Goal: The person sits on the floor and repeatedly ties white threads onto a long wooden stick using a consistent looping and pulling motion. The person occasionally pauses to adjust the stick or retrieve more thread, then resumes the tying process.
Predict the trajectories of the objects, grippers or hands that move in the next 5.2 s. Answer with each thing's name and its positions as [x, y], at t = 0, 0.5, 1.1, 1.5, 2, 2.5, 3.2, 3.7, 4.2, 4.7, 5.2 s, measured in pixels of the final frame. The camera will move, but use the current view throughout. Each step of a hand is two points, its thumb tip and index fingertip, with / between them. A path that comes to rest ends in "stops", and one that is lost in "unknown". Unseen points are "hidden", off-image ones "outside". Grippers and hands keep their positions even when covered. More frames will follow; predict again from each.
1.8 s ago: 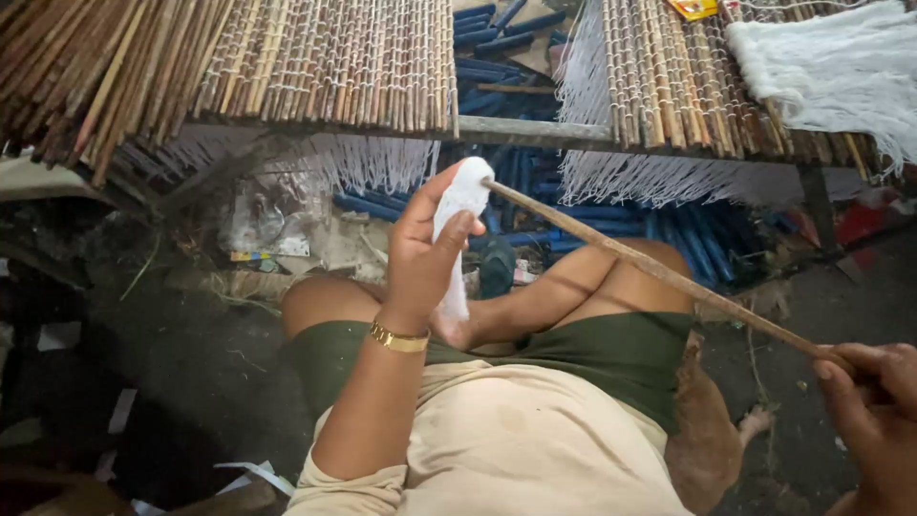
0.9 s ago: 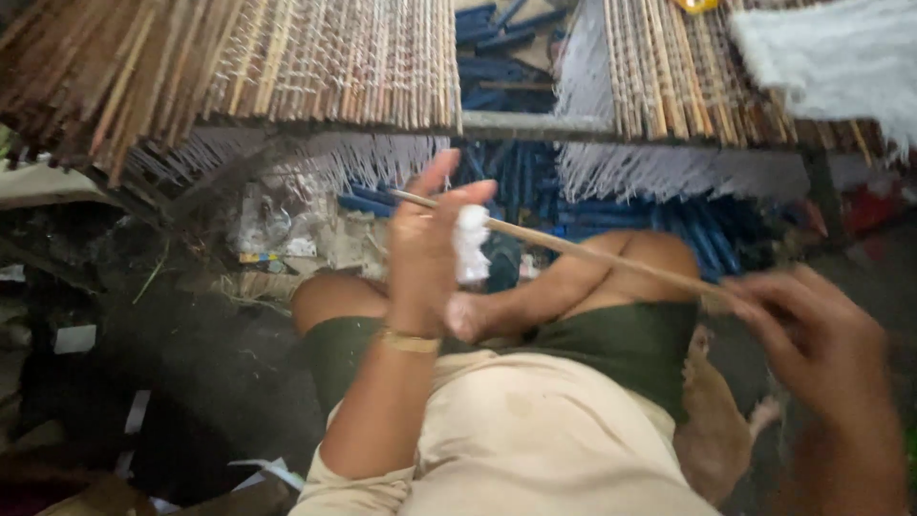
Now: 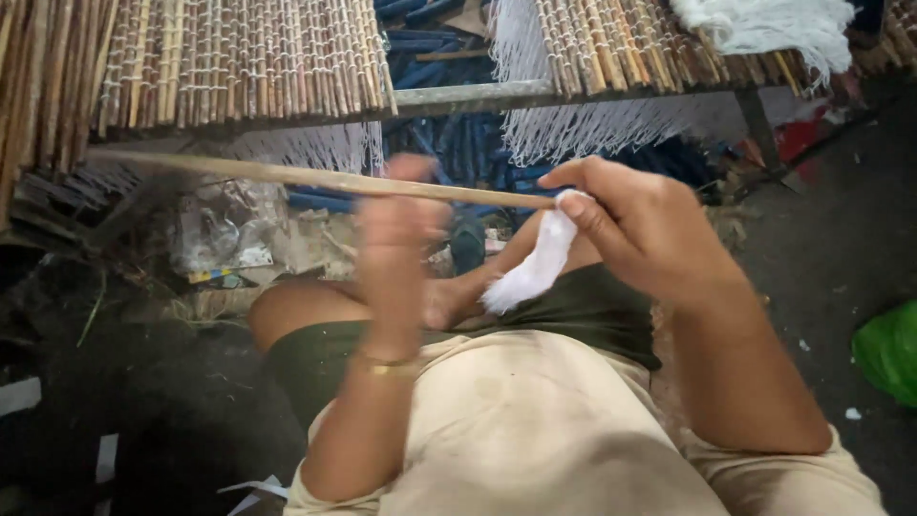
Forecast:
long wooden stick: [365, 185] [351, 178] [323, 186] [313, 176] [319, 173] [342, 154] [325, 179] [307, 155] [427, 172] [525, 70] [498, 105]
small bundle of white threads: [542, 262] [533, 249] [529, 254] [525, 260] [519, 251] [530, 257] [515, 255] [509, 255] [528, 240] [621, 202] [618, 215]
left hand: [497, 225]/[434, 170] [512, 237]/[514, 229] [517, 241]/[519, 242] [517, 240]/[518, 234] [492, 230]/[509, 232] [469, 226]/[477, 220] [473, 223]/[456, 208] [413, 197]/[437, 233] [267, 197]/[277, 175] [333, 228]/[361, 256] [416, 194]/[399, 135]
right hand: [568, 198]/[547, 187] [550, 221]/[568, 216] [546, 217]/[548, 216] [542, 222]/[540, 210] [543, 222]/[543, 211] [548, 215]/[571, 214] [544, 218]/[538, 204] [529, 211]/[522, 202] [580, 206]/[580, 199] [700, 108]/[708, 108] [665, 154]/[671, 144]

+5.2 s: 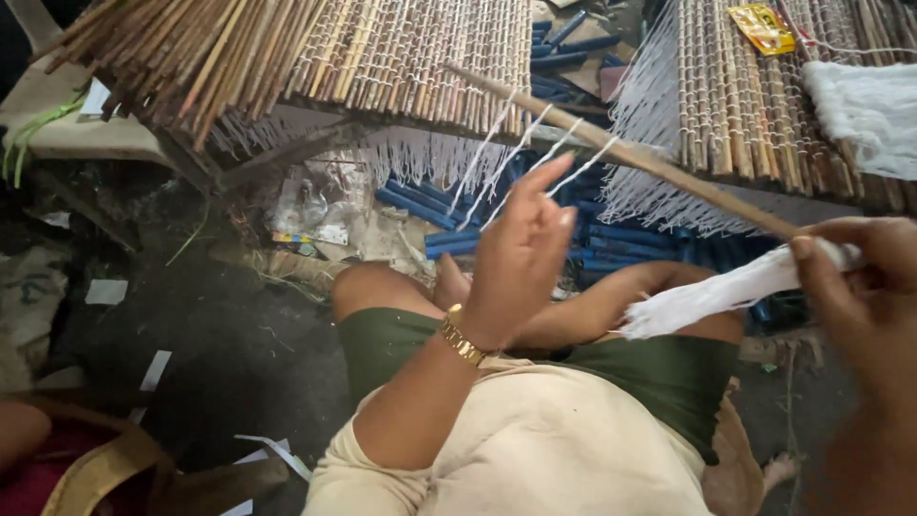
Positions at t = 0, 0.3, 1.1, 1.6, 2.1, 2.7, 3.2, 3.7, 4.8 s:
long wooden stick: [638, 158] [621, 177] [591, 176] [590, 172] [501, 169] [458, 157] [446, 146] [458, 137] [466, 147]
small bundle of white threads: [731, 290] [702, 299] [683, 294] [686, 296] [647, 283] [642, 293] [644, 294] [631, 300] [639, 291]
left hand: [566, 212]/[563, 159] [579, 205]/[598, 157] [569, 202]/[574, 148] [539, 185]/[553, 140] [643, 258]/[628, 269] [617, 250]/[611, 227] [634, 266]/[649, 270] [590, 229]/[603, 241] [617, 256]/[612, 249]
right hand: [800, 244]/[807, 237] [783, 258]/[791, 248] [752, 256]/[760, 248] [755, 253]/[762, 249] [688, 270]/[678, 258] [687, 267]/[684, 263] [667, 268]/[680, 265] [693, 260]/[680, 254] [680, 262]/[692, 266]

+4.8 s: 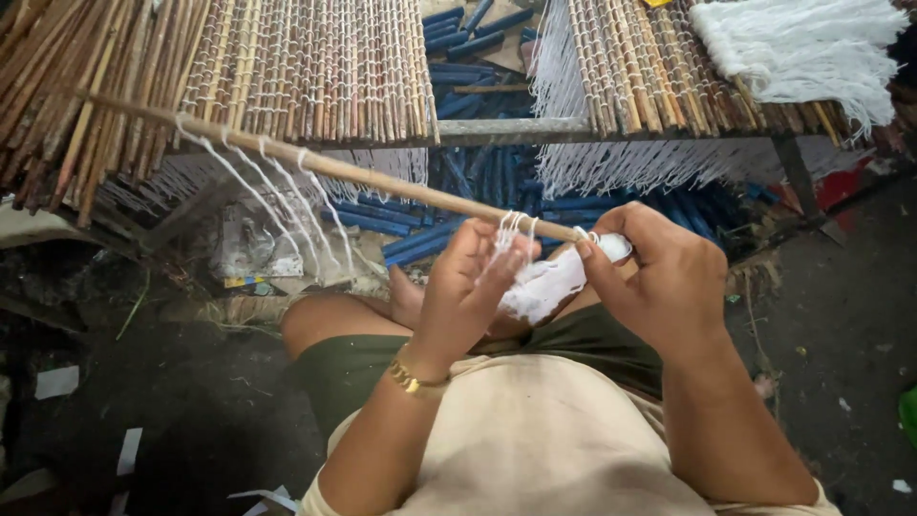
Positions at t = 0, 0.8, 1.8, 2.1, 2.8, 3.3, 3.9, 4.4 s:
long wooden stick: [351, 172] [334, 168] [473, 94] [414, 172] [319, 181] [304, 188] [303, 171] [301, 180]
small bundle of white threads: [556, 277] [557, 277] [629, 242] [569, 254] [560, 279] [544, 286] [546, 278] [559, 273]
left hand: [519, 252]/[519, 242] [453, 225]/[463, 264] [386, 271]/[402, 278] [540, 223]/[553, 198] [514, 245]/[536, 250] [507, 240]/[507, 209] [523, 240]/[529, 237] [568, 276]/[542, 269]
right hand: [585, 241]/[600, 242] [581, 243]/[594, 243] [688, 165]/[709, 160] [607, 232]/[600, 217] [588, 237]/[608, 239] [571, 246]/[589, 241] [597, 238]/[579, 239] [587, 234]/[583, 244]

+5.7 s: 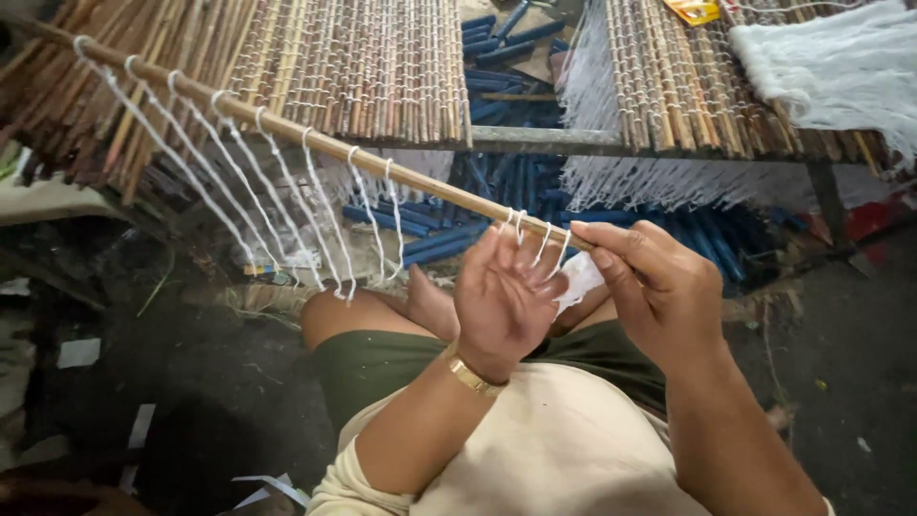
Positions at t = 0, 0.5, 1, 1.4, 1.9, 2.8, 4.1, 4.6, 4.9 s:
long wooden stick: [308, 138] [390, 143] [394, 115] [350, 146] [336, 137] [334, 171] [236, 202] [257, 190] [258, 184]
small bundle of white threads: [579, 277] [590, 259] [594, 242] [584, 257] [589, 270] [582, 289] [864, 346] [686, 341] [686, 341]
left hand: [494, 230]/[507, 264] [441, 224]/[466, 263] [544, 249]/[560, 251] [526, 221]/[559, 204] [546, 242]/[573, 245] [560, 248]/[573, 238] [411, 233]/[427, 221] [449, 253]/[471, 246] [473, 273]/[493, 264]
right hand: [598, 246]/[576, 228] [639, 217]/[633, 210] [651, 203]/[645, 192] [618, 241]/[605, 225] [632, 241]/[620, 221] [604, 254]/[600, 241] [822, 294]/[815, 281] [633, 250]/[610, 244] [548, 279]/[529, 275]

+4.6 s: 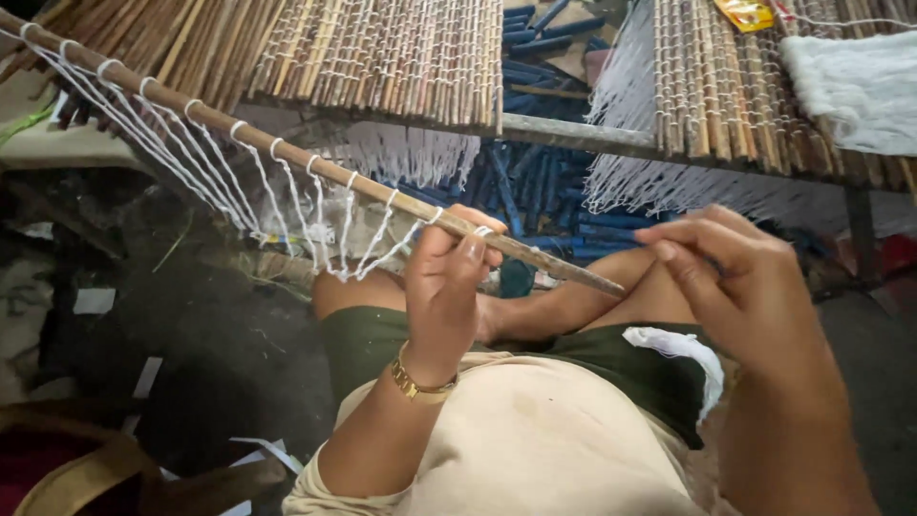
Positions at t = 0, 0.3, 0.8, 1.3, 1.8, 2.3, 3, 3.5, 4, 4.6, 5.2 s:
long wooden stick: [294, 153] [297, 147] [295, 149] [313, 162] [338, 141] [330, 143] [330, 125] outside outside [526, 8] [501, 45]
left hand: [475, 237]/[497, 233] [497, 259]/[517, 253] [515, 268]/[536, 261] [514, 255]/[540, 250] [564, 271]/[573, 265] [566, 271]/[570, 262] [522, 250]/[544, 261] [505, 269]/[511, 285] [509, 284]/[510, 299] [498, 272]/[506, 282] [236, 112]/[256, 124]
right hand: [661, 255]/[637, 246] [574, 273]/[554, 267] [585, 274]/[584, 276] [616, 284]/[589, 256] [607, 259]/[598, 233] [614, 260]/[609, 237] [628, 257]/[590, 225] [836, 44]/[810, 6] outside [554, 107]/[553, 83] [524, 95]/[527, 68]

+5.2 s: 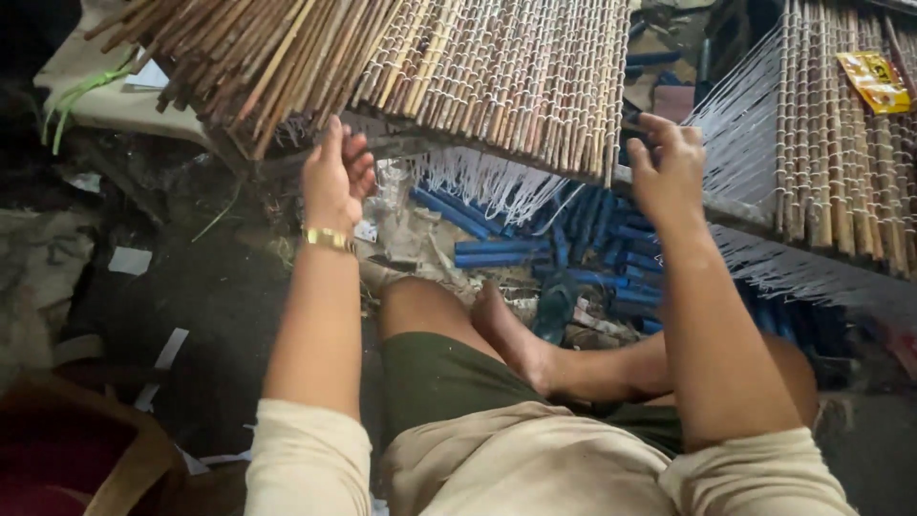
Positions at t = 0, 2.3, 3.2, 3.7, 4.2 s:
small bundle of white threads: hidden [770, 439] [774, 411] [835, 417] [807, 390]
long wooden stick: hidden outside [694, 319] [700, 294] [651, 269]
left hand: [332, 117]/[345, 129] [694, 385]/[690, 358] [603, 264]/[620, 248] [726, 325]/[728, 289] [744, 357]/[749, 345]
right hand: [633, 144]/[642, 117] outside [812, 397]/[825, 401] [878, 371]/[832, 330] [822, 364]/[790, 344]

